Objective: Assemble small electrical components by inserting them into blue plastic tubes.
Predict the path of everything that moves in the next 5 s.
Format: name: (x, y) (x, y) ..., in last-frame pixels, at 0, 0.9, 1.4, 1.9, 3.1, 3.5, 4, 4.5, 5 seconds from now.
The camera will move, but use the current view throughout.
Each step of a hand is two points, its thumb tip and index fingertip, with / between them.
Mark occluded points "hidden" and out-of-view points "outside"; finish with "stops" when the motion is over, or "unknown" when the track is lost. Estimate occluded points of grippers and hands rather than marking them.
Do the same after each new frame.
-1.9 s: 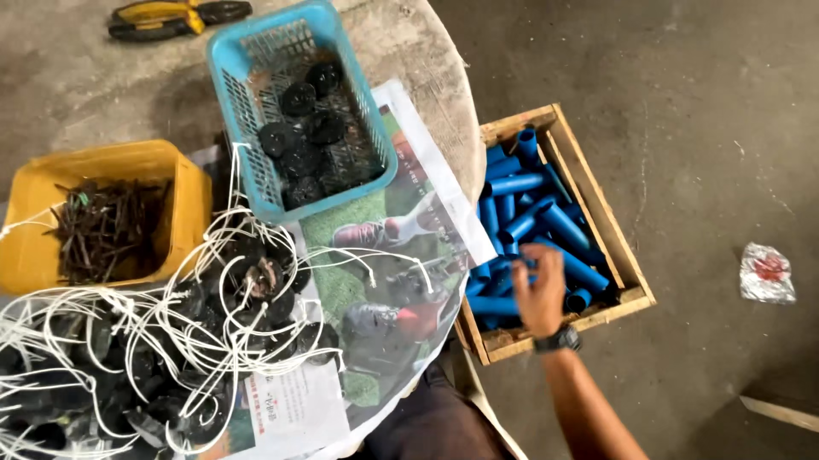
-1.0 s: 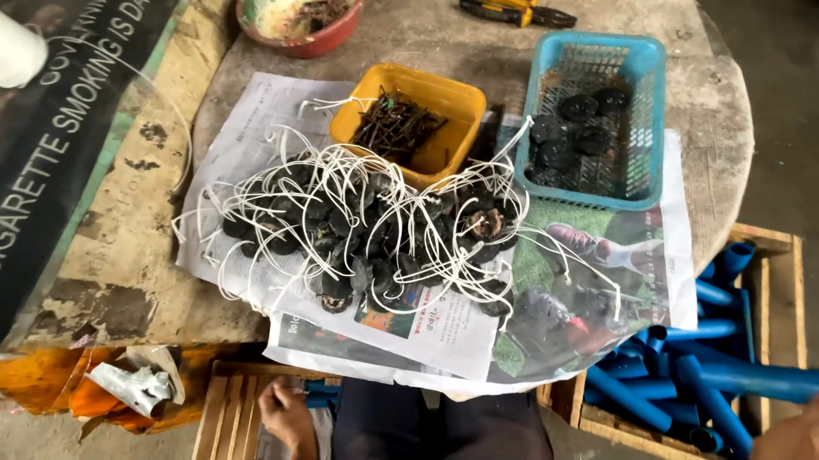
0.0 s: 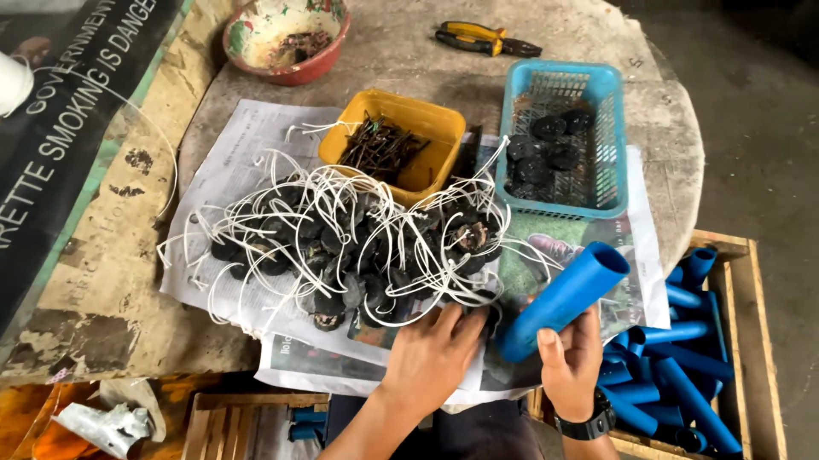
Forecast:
blue plastic tube: (563, 302) (563, 312) (550, 318) (433, 339) (439, 336) (443, 327) (452, 337) (469, 341) (471, 338)
black disc with white string: (484, 314) (380, 415) (335, 398) outside (306, 316) outside (327, 448) (429, 352) (450, 324)
left hand: (478, 334)/(484, 314) (357, 404)/(407, 385) (326, 385)/(350, 342) outside/(283, 417) (309, 327)/(323, 261) outside/(438, 418) (359, 457)/(392, 412) (456, 363)/(457, 331) (454, 360)/(453, 285)
right hand: (546, 330)/(560, 289) (548, 341)/(558, 308) (529, 355)/(549, 302) (437, 371)/(445, 322) (450, 372)/(455, 320) (454, 368)/(461, 317) (460, 362)/(470, 315) (462, 362)/(469, 314) (463, 356)/(471, 310)

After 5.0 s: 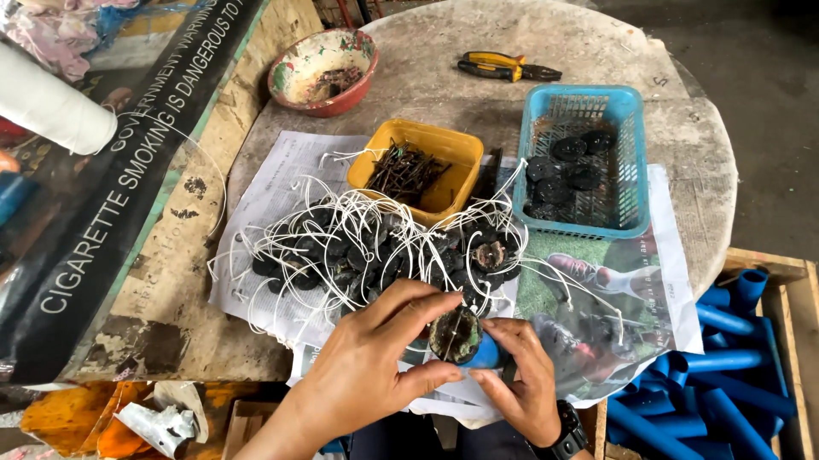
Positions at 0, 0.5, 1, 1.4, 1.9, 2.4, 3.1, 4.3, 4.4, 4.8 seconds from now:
blue plastic tube: (484, 353) (491, 353) (459, 323) (420, 324) (460, 348) (485, 365) (551, 364) (544, 353) (538, 358) (538, 361)
black disc with white string: (454, 335) (467, 336) (408, 291) (359, 270) (388, 302) (426, 358) hidden hidden hidden hidden
left hand: (458, 369)/(458, 298) (463, 364)/(473, 320) (442, 324)/(416, 274) (364, 295)/(367, 293) (395, 323)/(394, 318) (436, 359)/(459, 361) (401, 263)/(405, 253) (468, 379)/(458, 376) (481, 382)/(465, 384) (498, 382)/(477, 393)
right hand: (476, 369)/(485, 325) (483, 369)/(493, 324) (511, 378)/(528, 315) (549, 421)/(545, 402) (517, 417)/(509, 415) (548, 368)/(519, 365) (628, 349)/(597, 345) (598, 327)/(573, 331) (593, 333)/(566, 333) (579, 341)/(561, 347)

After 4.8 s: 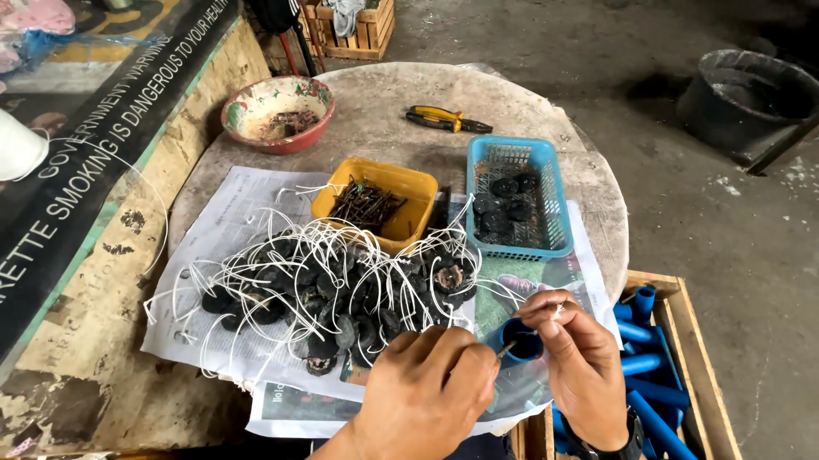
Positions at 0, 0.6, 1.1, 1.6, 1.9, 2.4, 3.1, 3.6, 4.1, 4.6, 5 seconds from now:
blue plastic tube: (514, 345) (506, 343) (501, 351) (503, 348) (504, 347) (503, 354) (496, 356) (496, 356) (503, 371) (574, 346) (503, 341)
black disc with white string: hidden hidden hidden hidden hidden hidden hidden hidden (476, 350) (477, 382) (486, 379)
rusty nail: (504, 351) (498, 345) (494, 341) (490, 342) (503, 348) (503, 357) (508, 358) (508, 362) (518, 376) (674, 321) (520, 318)
left hand: (492, 356)/(476, 369) (478, 349)/(464, 360) (458, 340)/(465, 355) (460, 355)/(477, 386) (482, 379)/(470, 384) (485, 385)/(462, 398) (484, 387)/(463, 400) (489, 384)/(470, 397) (488, 395)/(474, 405) (457, 409)/(432, 320) (491, 402)/(476, 342)
right hand: (545, 324)/(531, 331) (511, 335)/(500, 336) (507, 363)/(488, 334) (500, 372)/(501, 297) (499, 370)/(502, 305) (538, 341)/(532, 338) (526, 356)/(520, 362) (525, 365)/(515, 366) (497, 400)/(511, 350) (645, 339)/(622, 301) (527, 346)/(497, 331)

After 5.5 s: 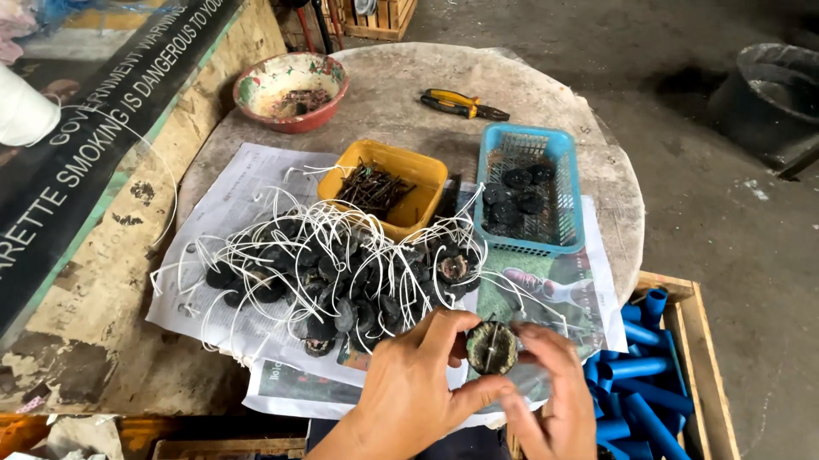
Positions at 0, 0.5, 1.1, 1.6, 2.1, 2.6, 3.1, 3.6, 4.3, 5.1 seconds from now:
blue plastic tube: (493, 351) (510, 350) (495, 354) (493, 372) (487, 355) (480, 339) hidden hidden (481, 377) (311, 447)
black disc with white string: (491, 348) (513, 339) (513, 363) (510, 362) (505, 361) (503, 345) (492, 345) (474, 338) (432, 375) (248, 405)
left hand: (509, 384)/(475, 322) (491, 371)/(479, 358) (492, 380)/(479, 340) (466, 353)/(467, 341) (467, 341)/(462, 339) (467, 350)/(455, 348) (452, 338)/(455, 325) (431, 325)/(432, 324) (459, 408)/(440, 335) outside/(287, 432)
right hand: (504, 390)/(520, 335) (521, 363)/(524, 303) (493, 395)/(496, 331) (492, 399)/(488, 332) (493, 398)/(482, 333) (487, 383)/(501, 320) (486, 370)/(479, 315) (469, 376)/(465, 302) (448, 401)/(445, 336) outside/(355, 356)

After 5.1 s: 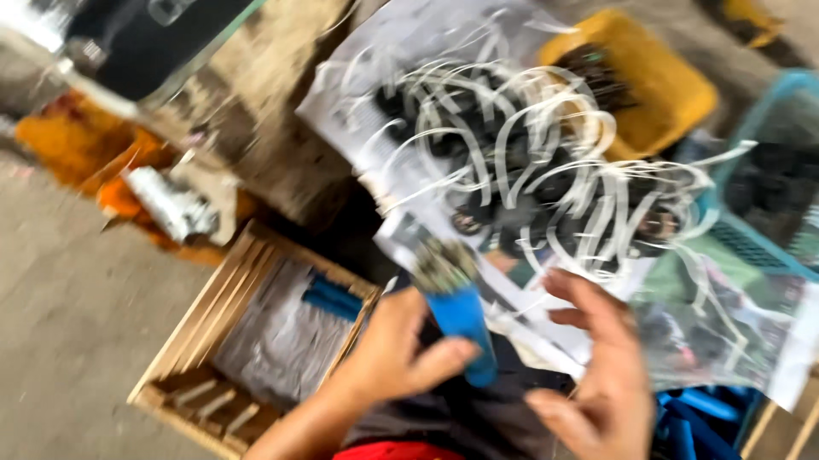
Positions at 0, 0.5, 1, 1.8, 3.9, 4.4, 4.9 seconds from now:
blue plastic tube: (462, 330) (278, 296) (320, 333) (312, 328) (416, 338) stops
black disc with white string: (443, 266) (232, 253) (282, 306) (283, 305) hidden hidden hidden
blue plastic tube: hidden hidden hidden hidden (673, 438) outside (700, 339)
left hand: (470, 346)/(464, 311) (267, 273)/(261, 274) (307, 308)/(294, 322) (325, 321)/(324, 326) (464, 248)/(442, 232) (608, 280)/(587, 247) (688, 265)/(672, 245)
right hand: (535, 394)/(573, 279) (417, 382)/(407, 359) (379, 335)/(370, 319) (364, 315)/(360, 310) outside outside (674, 348)/(711, 323)

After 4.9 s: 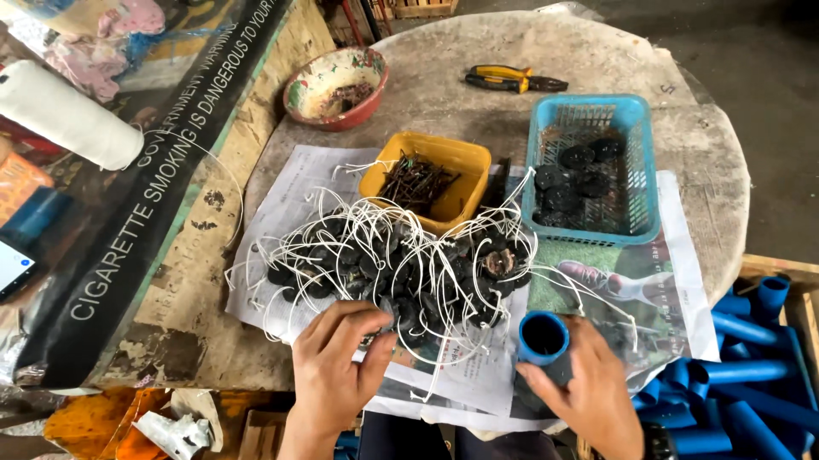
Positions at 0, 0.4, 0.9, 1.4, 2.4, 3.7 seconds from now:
blue plastic tube: (544, 346) (545, 350) (555, 346) (554, 335) (543, 328) (561, 327)
black disc with white string: hidden hidden (372, 296) (358, 305) (498, 260) (509, 326)
left hand: (392, 331)/(390, 318) (381, 284)/(382, 273) (385, 321)/(383, 289) (364, 331)/(354, 276) (482, 305)/(504, 213) (468, 373)/(533, 253)
right hand: (525, 366)/(550, 327) (511, 363)/(524, 330) (517, 365)/(529, 323) (515, 358)/(524, 328) (517, 357)/(539, 335) (514, 340)/(515, 332)

